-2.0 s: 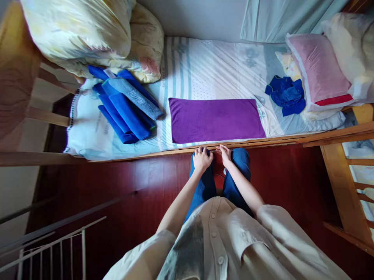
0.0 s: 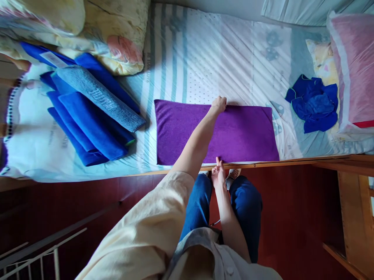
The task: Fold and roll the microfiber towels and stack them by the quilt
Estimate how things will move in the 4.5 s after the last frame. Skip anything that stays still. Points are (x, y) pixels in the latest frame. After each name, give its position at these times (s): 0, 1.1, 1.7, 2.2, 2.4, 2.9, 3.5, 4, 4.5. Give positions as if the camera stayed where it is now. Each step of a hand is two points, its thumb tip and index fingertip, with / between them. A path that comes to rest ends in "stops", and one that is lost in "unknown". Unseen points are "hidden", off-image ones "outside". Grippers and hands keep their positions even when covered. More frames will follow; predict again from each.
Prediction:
purple microfiber towel: (216, 134) (217, 135) (224, 137) (251, 141) (277, 137) (291, 184) (237, 210) (227, 106) (217, 125)
left hand: (224, 105)/(225, 103) (225, 105)/(224, 103) (225, 90)/(229, 89) unknown
right hand: (221, 159)/(217, 156) (222, 162)/(218, 160) (229, 170)/(227, 169) (351, 193)/(319, 182) unknown

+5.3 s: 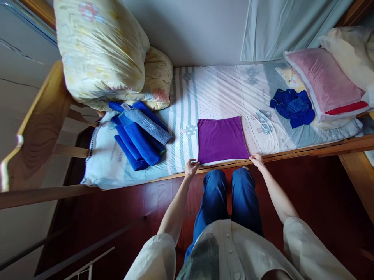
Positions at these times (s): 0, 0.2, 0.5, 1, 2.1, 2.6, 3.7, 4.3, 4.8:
left hand: (199, 162)/(196, 161) (200, 162)/(196, 161) (199, 151)/(197, 148) (198, 123)/(198, 122) (211, 128)/(209, 121) (208, 144)/(204, 136) (208, 152)/(205, 143) (208, 126)/(203, 118) (212, 139)/(208, 131)
right hand: (246, 156)/(251, 158) (247, 157)/(251, 159) (247, 149)/(247, 147) (239, 119)/(239, 117) (224, 130)/(225, 122) (229, 140)/(231, 132) (233, 150)/(232, 140) (230, 123)/(233, 117) (223, 135)/(224, 126)

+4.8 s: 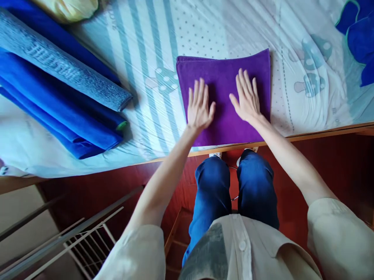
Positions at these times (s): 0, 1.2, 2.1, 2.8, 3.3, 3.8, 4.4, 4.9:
left hand: (212, 102)/(204, 84) (196, 139)/(191, 135) (196, 138)/(191, 129) (193, 120)/(187, 122) (189, 128)/(188, 129) stops
right hand: (232, 95)/(236, 75) (269, 130)/(271, 131) (260, 134)/(262, 123) (261, 117)/(264, 115) (259, 125)/(268, 129) unknown

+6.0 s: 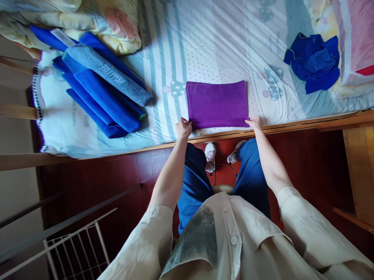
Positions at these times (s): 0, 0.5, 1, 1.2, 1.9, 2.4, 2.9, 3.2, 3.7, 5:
left hand: (190, 123)/(189, 121) (199, 130)/(200, 120) (193, 125)/(198, 120) (191, 124)/(195, 117) (191, 115)/(189, 117) (191, 119)/(189, 121) (189, 119)/(187, 120) (189, 118)/(186, 120) (189, 119)/(187, 120) (199, 127)/(197, 113)
right hand: (245, 121)/(247, 123) (242, 126)/(240, 120) (245, 122)/(241, 116) (245, 119)/(242, 115) (243, 112)/(245, 113) (241, 114)/(246, 117) (242, 114)/(247, 118) (242, 114)/(246, 117) (241, 114)/(246, 117) (240, 123)/(237, 114)

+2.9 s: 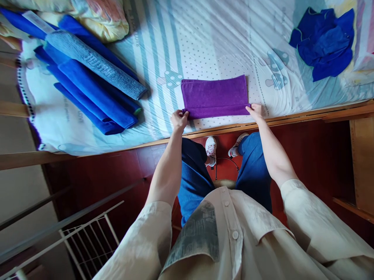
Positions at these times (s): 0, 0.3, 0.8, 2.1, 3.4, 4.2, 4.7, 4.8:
purple microfiber towel: (215, 97) (214, 97) (215, 98) (215, 97) (214, 105) stops
left hand: (187, 112)/(184, 113) (186, 112)/(184, 113) (187, 112)/(184, 113) (198, 121)/(195, 106) (189, 117)/(188, 114) (185, 114)/(182, 117) (186, 113)/(181, 116) (187, 112)/(182, 115)
right hand: (243, 106)/(248, 110) (243, 106)/(247, 109) (242, 106)/(247, 109) (240, 116)/(238, 105) (240, 111)/(241, 109) (239, 108)/(244, 112) (238, 107)/(243, 109) (238, 107)/(243, 108)

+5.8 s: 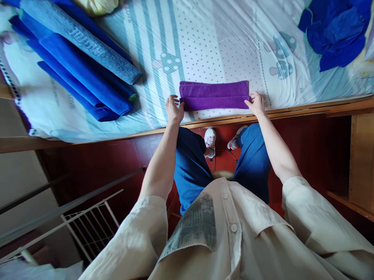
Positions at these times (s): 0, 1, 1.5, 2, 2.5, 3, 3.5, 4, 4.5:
purple microfiber towel: (214, 96) (214, 94) (216, 102) stops
left hand: (185, 99)/(180, 96) (190, 105)/(194, 95) (186, 113)/(191, 106) (188, 104)/(185, 103) (183, 102)/(180, 107) (184, 102)/(181, 106) (193, 102)/(188, 94) (190, 108)/(193, 96) (212, 130)/(213, 123)
right hand: (242, 98)/(245, 93) (237, 104)/(234, 95) (245, 109)/(239, 101) (239, 101)/(244, 98) (239, 99)/(245, 103) unknown

